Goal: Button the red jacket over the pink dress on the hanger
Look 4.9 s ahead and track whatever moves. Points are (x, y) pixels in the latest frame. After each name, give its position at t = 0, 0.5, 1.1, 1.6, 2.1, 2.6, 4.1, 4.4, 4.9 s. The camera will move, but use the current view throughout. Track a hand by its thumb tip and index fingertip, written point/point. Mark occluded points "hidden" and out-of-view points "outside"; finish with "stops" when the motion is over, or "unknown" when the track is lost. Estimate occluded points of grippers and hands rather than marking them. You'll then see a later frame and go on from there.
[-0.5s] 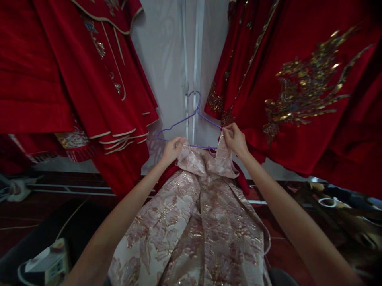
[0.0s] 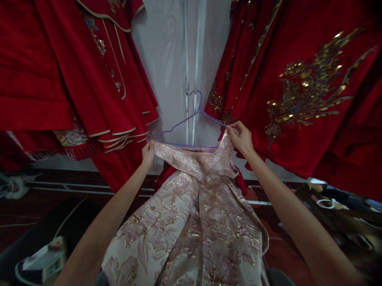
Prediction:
short red jacket with jeweled clasps: (167, 173) (167, 173) (167, 173) (167, 173) (167, 171) hidden (187, 146) (187, 148) (189, 151)
left hand: (153, 141)/(157, 145) (153, 140)/(156, 144) (153, 138)/(157, 141) (158, 134)/(162, 136) (159, 172)/(158, 173) unknown
right hand: (228, 127)/(229, 129) (230, 126)/(231, 129) (230, 127)/(231, 129) (229, 128)/(231, 130) (228, 128)/(231, 130) (229, 128)/(231, 131) (230, 123)/(229, 119) (246, 133)/(243, 128) (238, 144)/(237, 139)

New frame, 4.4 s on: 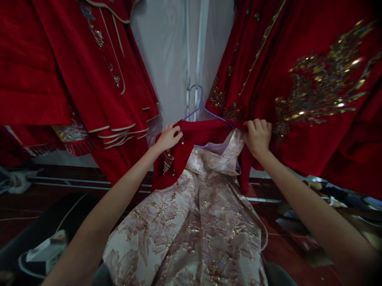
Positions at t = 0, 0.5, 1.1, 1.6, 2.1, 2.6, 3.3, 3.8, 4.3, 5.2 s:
short red jacket with jeweled clasps: (188, 145) (189, 148) (197, 146) (199, 154) stops
left hand: (181, 133)/(179, 136) (185, 135)/(183, 138) (186, 131)/(185, 136) (195, 135)/(196, 137) (195, 146)/(192, 142) (192, 141)/(185, 136) (194, 145)/(190, 141) (198, 147)/(194, 144) (197, 146)/(196, 142) (197, 145)/(198, 141)
right hand: (248, 130)/(245, 125) (239, 141)/(239, 136) (211, 147)/(211, 135) (203, 148)/(203, 140) (205, 144)/(204, 141) (207, 147)/(204, 144) (199, 146)/(196, 141) (199, 146)/(196, 140) stops

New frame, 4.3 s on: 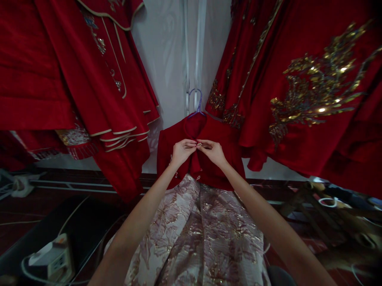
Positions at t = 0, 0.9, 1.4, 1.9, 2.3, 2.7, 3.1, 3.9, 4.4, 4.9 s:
left hand: (197, 148)/(196, 144) (197, 146)/(198, 142) (192, 158)/(194, 157) (176, 159)/(172, 156) (175, 158)/(174, 155) (177, 158)/(176, 155) (178, 159)/(177, 155) (175, 165)/(175, 160) (183, 180)/(181, 175) (185, 179)/(184, 174)
right hand: (198, 147)/(197, 141) (198, 145)/(197, 139) (195, 163)/(203, 153) (200, 176)/(205, 169) (181, 163)/(183, 157) (181, 157)/(180, 154) (182, 156)/(180, 154) (187, 157)/(184, 156) (198, 177)/(197, 171) (191, 179)/(191, 173)

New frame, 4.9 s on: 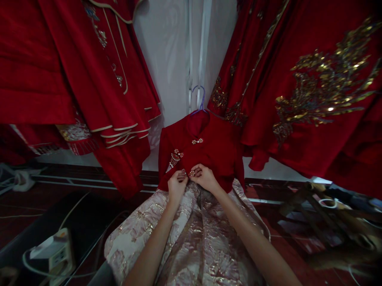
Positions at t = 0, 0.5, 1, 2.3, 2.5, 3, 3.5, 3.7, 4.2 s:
left hand: (186, 177)/(185, 173) (187, 177)/(185, 174) (185, 176)/(184, 172) (185, 177)/(184, 175) (186, 177)/(185, 174) (186, 177)/(184, 177) (180, 158)/(180, 157) (182, 156)/(182, 155) (194, 149)/(193, 149)
right hand: (192, 178)/(192, 172) (190, 173)/(190, 171) (189, 172)/(188, 171) (191, 176)/(191, 174) (190, 176)/(190, 174) (190, 177)/(190, 175) (198, 182)/(196, 179) (200, 181)/(198, 177) (203, 184)/(202, 181)

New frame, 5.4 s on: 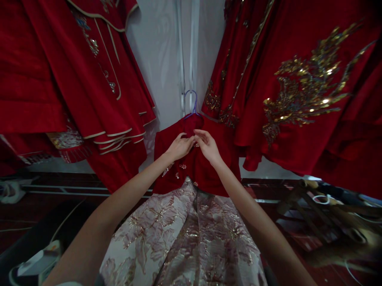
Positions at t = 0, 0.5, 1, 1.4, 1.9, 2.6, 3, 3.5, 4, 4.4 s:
pink brocade dress: (192, 227) (192, 227) (192, 227) (189, 217) (192, 216) (193, 222) (192, 222) (192, 222) (191, 218) (191, 219)
short red jacket with jeweled clasps: (195, 157) (194, 138) (195, 138) (198, 146) (162, 170) stops
purple wire hanger: (193, 114) (193, 114) (193, 114) (193, 114) (193, 114) (193, 114) (193, 114) (193, 126) stops
right hand: (194, 137)/(193, 132) (216, 131)/(220, 126) (230, 127)/(231, 125) (240, 120)/(238, 129) (248, 135)/(245, 130) (234, 143)/(231, 141) (254, 140)/(253, 139) (227, 127)/(225, 126) (223, 126)/(225, 128) (224, 125)/(226, 128)

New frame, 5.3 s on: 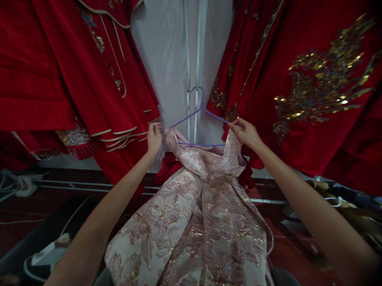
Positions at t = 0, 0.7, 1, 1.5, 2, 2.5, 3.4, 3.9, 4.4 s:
short red jacket with jeweled clasps: (169, 166) (162, 161) (164, 152) (182, 149) (184, 147) (189, 139) (198, 143) (198, 150) (198, 155)
left hand: (158, 128)/(161, 125) (157, 133)/(160, 135) (167, 115)/(167, 118) (192, 141)/(192, 143) (188, 123)/(185, 123) (188, 133)/(184, 121) (192, 137)/(186, 122) (184, 145)/(182, 129) (193, 151)/(195, 148)
right hand: (230, 125)/(232, 128) (231, 124)/(233, 127) (231, 125)/(235, 128) (226, 125)/(232, 130) (215, 142)/(218, 141) (231, 127)/(230, 122) (223, 142)/(221, 140) (210, 151)/(211, 142) (203, 154)/(200, 144)

